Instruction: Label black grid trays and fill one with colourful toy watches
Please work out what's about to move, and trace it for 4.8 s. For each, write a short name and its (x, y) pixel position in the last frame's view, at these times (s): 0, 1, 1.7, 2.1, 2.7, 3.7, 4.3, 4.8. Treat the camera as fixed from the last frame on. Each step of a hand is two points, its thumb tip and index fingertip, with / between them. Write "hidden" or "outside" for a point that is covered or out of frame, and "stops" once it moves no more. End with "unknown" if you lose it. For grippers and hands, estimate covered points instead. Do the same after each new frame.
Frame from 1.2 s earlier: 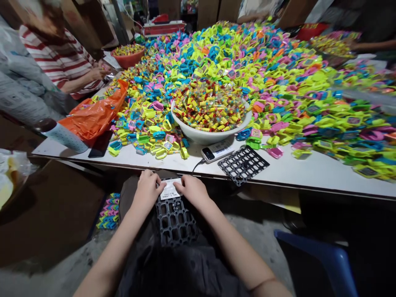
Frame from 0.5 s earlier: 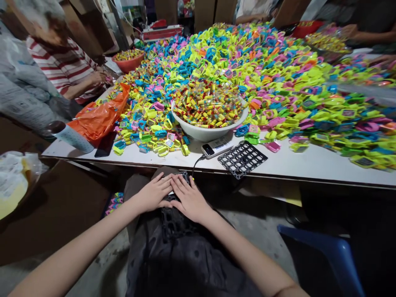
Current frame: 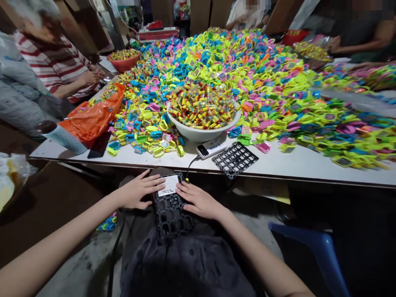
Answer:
black grid tray: (172, 208) (176, 178) (178, 182) (179, 185) (170, 179) (164, 182) (169, 186) (169, 187)
black grid tray: (235, 160) (235, 160) (235, 160) (235, 160) (235, 160) (235, 160) (232, 159) (223, 163)
left hand: (152, 199)/(166, 187) (163, 196)/(164, 185) (168, 195)/(165, 185) (172, 204)/(172, 194) (160, 195)/(160, 189) (153, 192)/(159, 186) (160, 196)/(154, 176) (118, 192)/(116, 178)
right hand: (182, 208)/(175, 191) (190, 187)/(186, 180) (195, 186)/(189, 178) (195, 186)/(191, 180) (186, 184)/(172, 186) (176, 191)/(174, 194) (222, 174)/(227, 160) (235, 174)/(234, 161)

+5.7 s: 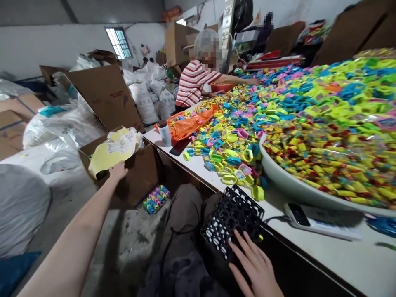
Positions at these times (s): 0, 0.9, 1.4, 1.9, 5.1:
left hand: (127, 169)/(126, 163) (117, 162)/(119, 157) (121, 165)/(120, 162) (121, 165)/(120, 163) unknown

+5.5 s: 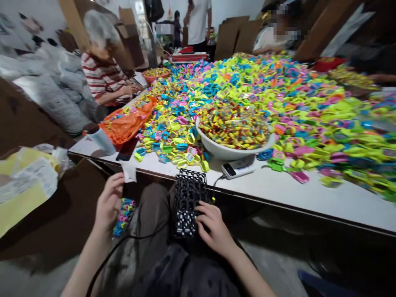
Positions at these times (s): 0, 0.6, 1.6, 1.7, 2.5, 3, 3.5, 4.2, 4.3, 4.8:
black grid tray: (189, 208) (193, 221) (190, 220) (190, 220) (190, 220) (190, 220) (189, 218) (191, 220) (192, 220) (194, 226)
black grid tray: (191, 202) (193, 216) (190, 214) (190, 214) (190, 214) (190, 214) (189, 213) (191, 214) (193, 214) (195, 220)
white printed label: hidden (196, 190) (188, 193) (188, 194) (194, 207) (187, 191) (186, 191) (185, 190) (185, 190) (189, 193)
right hand: (201, 222)/(196, 222) (212, 206)/(207, 197) (199, 192)/(201, 196) (200, 197)/(202, 201) (205, 206)/(206, 210) (195, 187)/(198, 192) (193, 184)/(197, 190) (191, 184)/(195, 188) (191, 184)/(195, 187) (191, 185)/(194, 183)

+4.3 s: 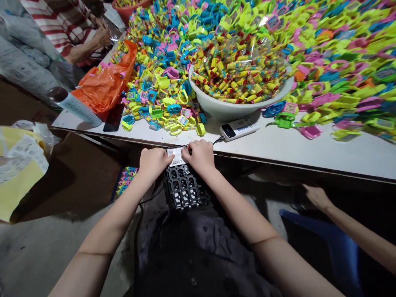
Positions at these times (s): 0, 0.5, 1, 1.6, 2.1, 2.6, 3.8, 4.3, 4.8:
black grid tray: (185, 183) (187, 188) (186, 187) (191, 188) (202, 163) (190, 163) (184, 165) (180, 167) (191, 188)
black grid tray: (185, 178) (187, 183) (186, 182) (190, 182) (204, 158) (190, 159) (184, 161) (180, 162) (193, 192)
white printed label: (177, 156) (182, 159) (179, 157) (183, 158) (201, 149) (185, 134) (181, 136) (180, 139) hidden
left hand: (174, 156)/(164, 162) (180, 169)/(186, 154) (171, 195)/(182, 167) (173, 182)/(186, 167) (179, 166)/(176, 164) (180, 166)/(179, 159) (166, 168)/(163, 160) (161, 185)/(158, 166) (166, 168)/(165, 158)
right hand: (183, 149)/(188, 152) (184, 150)/(188, 149) (189, 150)/(192, 143) (188, 170)/(189, 152) (242, 154)/(200, 154) (202, 169)/(199, 159) (204, 164)/(194, 162) (202, 166)/(194, 165) (205, 168)/(192, 176)

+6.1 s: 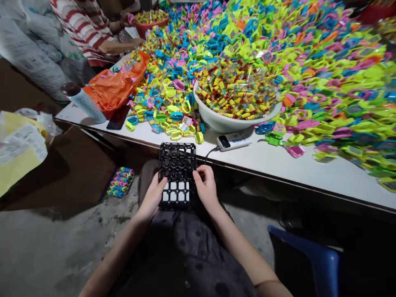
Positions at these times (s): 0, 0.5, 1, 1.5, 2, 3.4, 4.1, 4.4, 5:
black grid tray: (177, 175) (180, 175) (185, 183) (192, 185) (266, 172) (218, 183) (278, 165) (272, 163) (261, 165)
black grid tray: (178, 178) (181, 178) (186, 186) (192, 188) (266, 176) (219, 186) (278, 168) (272, 166) (261, 168)
yellow toy watch: hidden hidden hidden hidden hidden (283, 133) (302, 142) (298, 144) (297, 145)
white power bank: (234, 140) (234, 140) (234, 140) (234, 140) (234, 140) (234, 140) (234, 140) (233, 141) (220, 140)
left hand: (168, 176)/(167, 169) (172, 179)/(170, 172) (166, 171)/(171, 167) (171, 173)/(179, 169) (186, 187)/(192, 180) (216, 162)/(218, 156) (262, 155)/(263, 142) (236, 150)/(249, 147) (222, 157)/(233, 154)
right hand: (196, 171)/(196, 173) (200, 167)/(200, 164) (201, 178)/(195, 167) (212, 185)/(203, 179) (281, 179)/(269, 176) (268, 140)/(265, 134) (290, 147)/(283, 148) stops

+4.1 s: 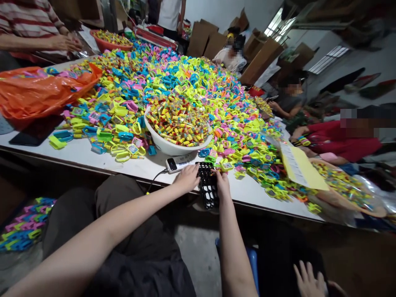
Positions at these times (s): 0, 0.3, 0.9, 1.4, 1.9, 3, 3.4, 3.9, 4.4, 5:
black grid tray: (209, 186) (206, 184) (198, 186) (200, 187) (183, 174) (183, 111) stops
black grid tray: (209, 188) (206, 186) (198, 188) (200, 189) (204, 183) (196, 190) (195, 190) (195, 194) stops
yellow toy watch: (224, 166) (222, 167) (221, 168) (217, 178) (222, 177) (211, 173) (207, 172) (196, 167) (199, 164) (196, 167)
white power bank: (179, 164) (179, 164) (168, 163) stops
left hand: (199, 177)/(201, 165) (181, 172)/(191, 169) (168, 179)/(178, 176) (196, 197)/(196, 194) (169, 174)/(173, 167) (188, 193)/(192, 180) (185, 192)/(192, 183) (181, 189)/(190, 177) (182, 188)/(186, 177) (179, 186)/(187, 179)
right hand: (217, 170)/(214, 170) (216, 169)/(214, 169) (217, 170)/(215, 168) (210, 182)/(212, 183) (214, 182)/(217, 184) unknown

